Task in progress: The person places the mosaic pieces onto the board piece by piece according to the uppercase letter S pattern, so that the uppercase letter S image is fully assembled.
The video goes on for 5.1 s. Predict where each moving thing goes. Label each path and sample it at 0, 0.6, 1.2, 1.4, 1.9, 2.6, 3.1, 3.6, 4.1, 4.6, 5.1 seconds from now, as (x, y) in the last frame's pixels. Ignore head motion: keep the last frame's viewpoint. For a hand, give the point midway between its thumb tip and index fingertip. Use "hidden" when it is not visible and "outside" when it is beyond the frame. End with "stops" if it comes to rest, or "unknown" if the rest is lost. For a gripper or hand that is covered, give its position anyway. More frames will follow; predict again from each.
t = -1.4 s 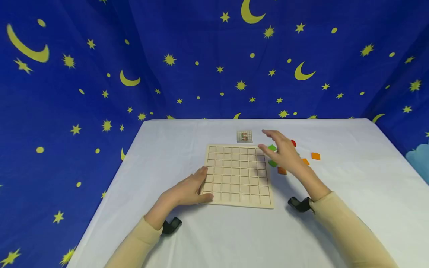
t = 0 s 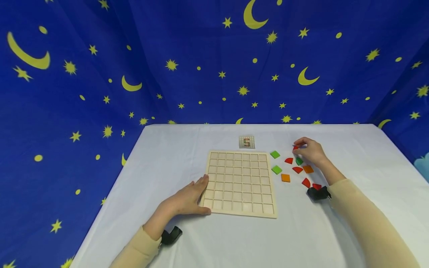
red quarter-circle tile: (296, 148) (296, 144) (285, 137) (277, 137) (265, 142) (253, 147) (249, 151) (245, 154) (244, 158) (245, 161) (245, 162)
right hand: (293, 148) (294, 145) (283, 136) (276, 136) (262, 142) (250, 147) (246, 150) (243, 154) (242, 158) (241, 162) (241, 163)

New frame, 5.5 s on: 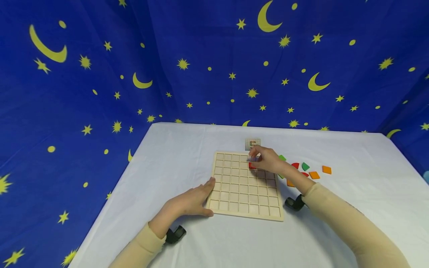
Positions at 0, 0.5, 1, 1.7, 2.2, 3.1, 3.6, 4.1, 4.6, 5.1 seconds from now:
orange square tile: (326, 170) (326, 170) (326, 170) (326, 170) (326, 170) (328, 169) (330, 161) (314, 153) (287, 151) (268, 152)
right hand: (249, 161) (260, 153) (282, 148) (316, 152) (328, 161) (328, 167) (332, 159) (316, 151) (288, 150) (268, 151)

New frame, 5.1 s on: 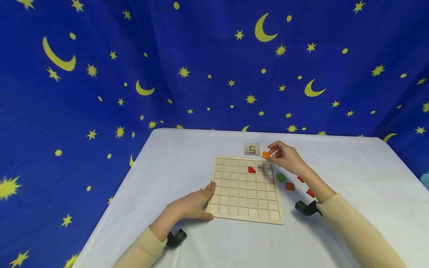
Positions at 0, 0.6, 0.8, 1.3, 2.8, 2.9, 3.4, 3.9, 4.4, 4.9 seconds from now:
orange square tile: (266, 155) (249, 162) (247, 163) (244, 168) stops
right hand: (267, 154) (249, 161) (246, 163) (244, 167) (243, 165) (244, 165) (258, 162) (274, 160) (293, 162) (297, 163)

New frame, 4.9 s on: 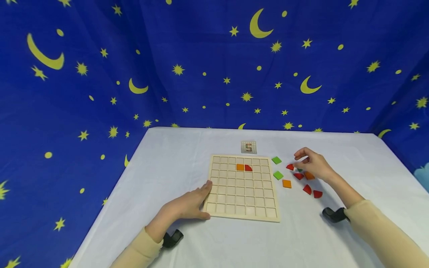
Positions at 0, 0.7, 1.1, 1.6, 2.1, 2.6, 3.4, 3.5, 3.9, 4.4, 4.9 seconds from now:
red quarter-circle tile: (290, 167) (290, 166) (290, 166) (290, 161) (283, 156) (275, 153) (250, 154) (246, 155) (235, 158) (230, 162) (231, 166)
right hand: (293, 161) (289, 166) (289, 166) (289, 161) (283, 156) (275, 153) (248, 154) (245, 155) (234, 158) (229, 162) (230, 166)

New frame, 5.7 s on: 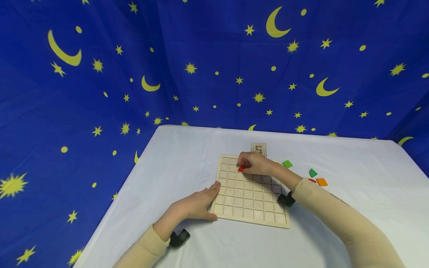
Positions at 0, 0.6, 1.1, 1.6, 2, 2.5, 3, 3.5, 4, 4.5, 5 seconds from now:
right hand: (239, 169) (239, 169) (239, 168) (257, 160) (272, 157) (284, 155) (289, 156) (287, 162) stops

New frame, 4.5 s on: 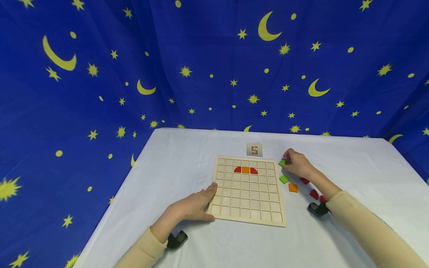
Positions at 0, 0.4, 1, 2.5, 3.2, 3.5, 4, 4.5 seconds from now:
light green square tile: (283, 163) (283, 162) (283, 160) (282, 156) (280, 155) (278, 157) (273, 158) (269, 159)
right hand: (282, 163) (283, 161) (284, 159) (283, 154) (281, 154) (279, 155) (274, 158) (269, 159)

